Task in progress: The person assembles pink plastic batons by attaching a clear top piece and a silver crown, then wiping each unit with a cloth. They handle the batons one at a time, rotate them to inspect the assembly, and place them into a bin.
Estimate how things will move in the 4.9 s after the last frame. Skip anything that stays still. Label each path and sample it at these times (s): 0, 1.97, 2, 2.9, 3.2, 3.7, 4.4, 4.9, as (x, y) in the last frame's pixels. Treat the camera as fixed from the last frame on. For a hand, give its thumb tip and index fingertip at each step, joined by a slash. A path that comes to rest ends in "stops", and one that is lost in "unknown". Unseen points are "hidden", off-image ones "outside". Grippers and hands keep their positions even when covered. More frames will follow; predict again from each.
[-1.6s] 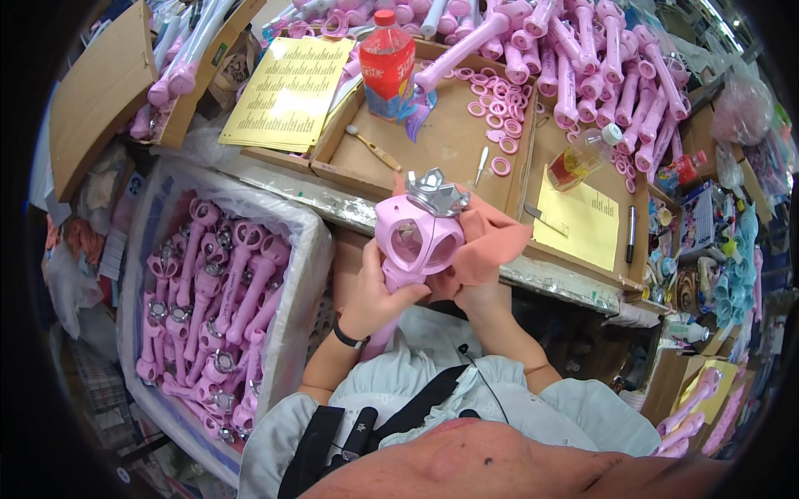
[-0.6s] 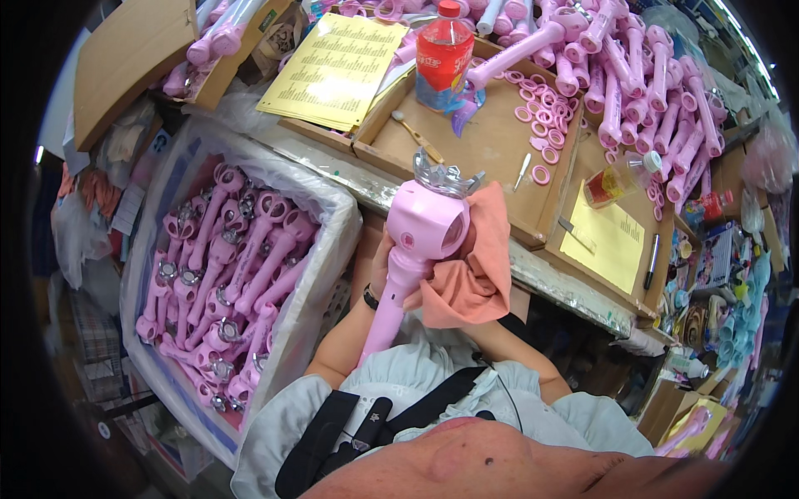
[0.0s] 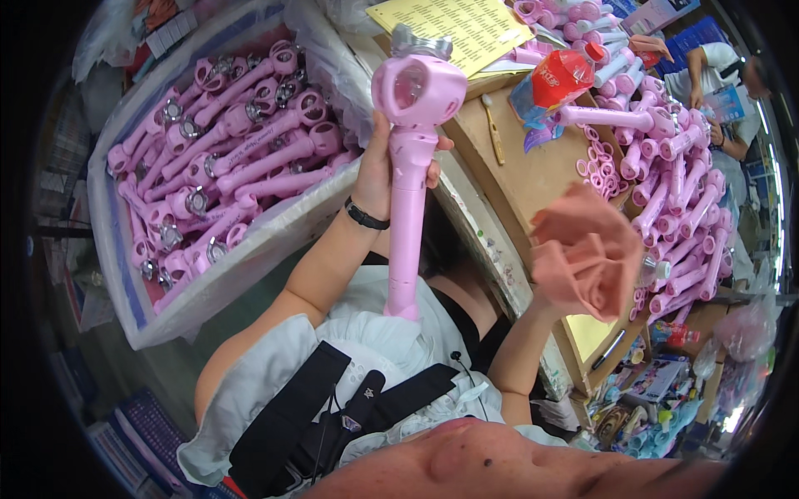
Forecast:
pink baton with silver crown: (411, 162) (390, 169) (389, 168) (409, 166) (445, 182) (448, 195) (457, 204) (451, 203)
salmon orange cloth: (587, 253) (548, 196) stops
left hand: (369, 112)/(434, 120) (330, 117)/(398, 109) (327, 115)/(391, 109) (380, 134)/(413, 136) (459, 199)/(462, 173) (429, 175)/(467, 163) (467, 216)/(475, 189) (464, 213)/(431, 154)
right hand: (560, 232)/(569, 224) (474, 305)/(445, 271) (470, 307)/(447, 270) (427, 287)/(460, 251) (420, 301)/(433, 269) (427, 319)/(433, 283) (432, 329)/(438, 296) (436, 307)/(446, 283)

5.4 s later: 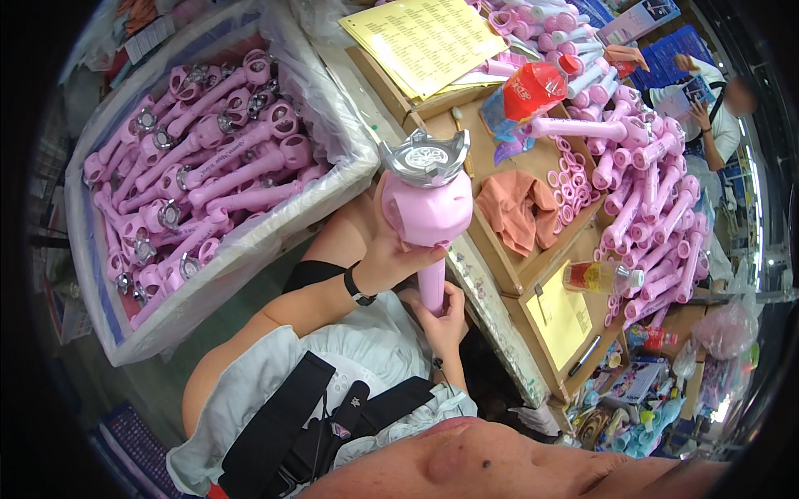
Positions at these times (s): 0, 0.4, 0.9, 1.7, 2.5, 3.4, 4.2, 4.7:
pink baton with silver crown: (428, 227) (432, 242) (437, 243) (445, 251) (420, 237) (426, 229) (442, 231) (441, 242)
left hand: (440, 254)/(397, 180) (419, 237)/(441, 200) (420, 210)/(420, 174) (405, 195)/(418, 160) (403, 195)/(384, 163) (394, 198)/(450, 197) (421, 224)/(454, 214) (448, 271)/(458, 247)
right hand: (416, 300)/(436, 282) (436, 338)/(417, 305) (427, 338)/(416, 300) (440, 344)/(414, 308) (403, 320)/(424, 286) (403, 304)/(433, 275) (405, 307)/(439, 276) (494, 311)/(496, 303)

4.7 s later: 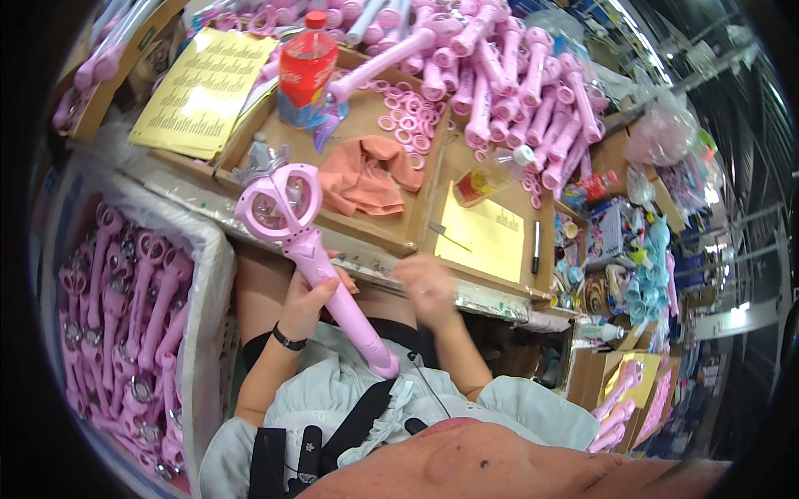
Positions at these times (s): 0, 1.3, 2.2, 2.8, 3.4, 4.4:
left hand: (333, 281)/(332, 251) (291, 256)/(337, 270) (294, 257)/(325, 249) (299, 257)/(342, 266) (299, 258)/(339, 263) (292, 256)/(314, 240)
right hand: (405, 280)/(402, 272) (501, 218)/(504, 205) (505, 220)/(504, 212) (505, 221)/(507, 206) (504, 223)/(505, 212) (495, 225)/(502, 216)

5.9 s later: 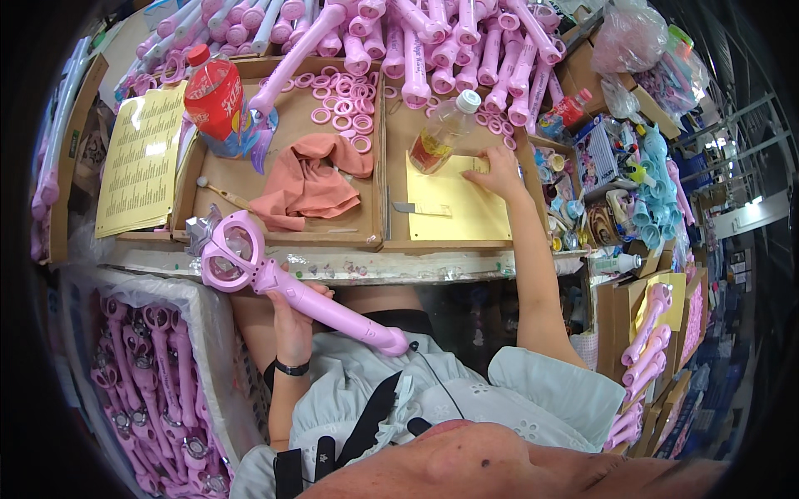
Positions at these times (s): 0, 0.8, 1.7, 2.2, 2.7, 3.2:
pink baton with silver crown: (288, 288) (288, 288) (289, 289) (284, 290) (283, 290) (243, 333)
left hand: (266, 291)/(288, 263) (267, 291)/(288, 264) (265, 291)/(287, 264) (260, 290)/(281, 262) (260, 292)/(282, 261) (259, 362)/(239, 300)
right hand: (468, 175)/(478, 153) (470, 175)/(470, 157) (474, 171)/(473, 155) (472, 168)/(470, 161) (489, 147)/(489, 143) (506, 140)/(506, 137)

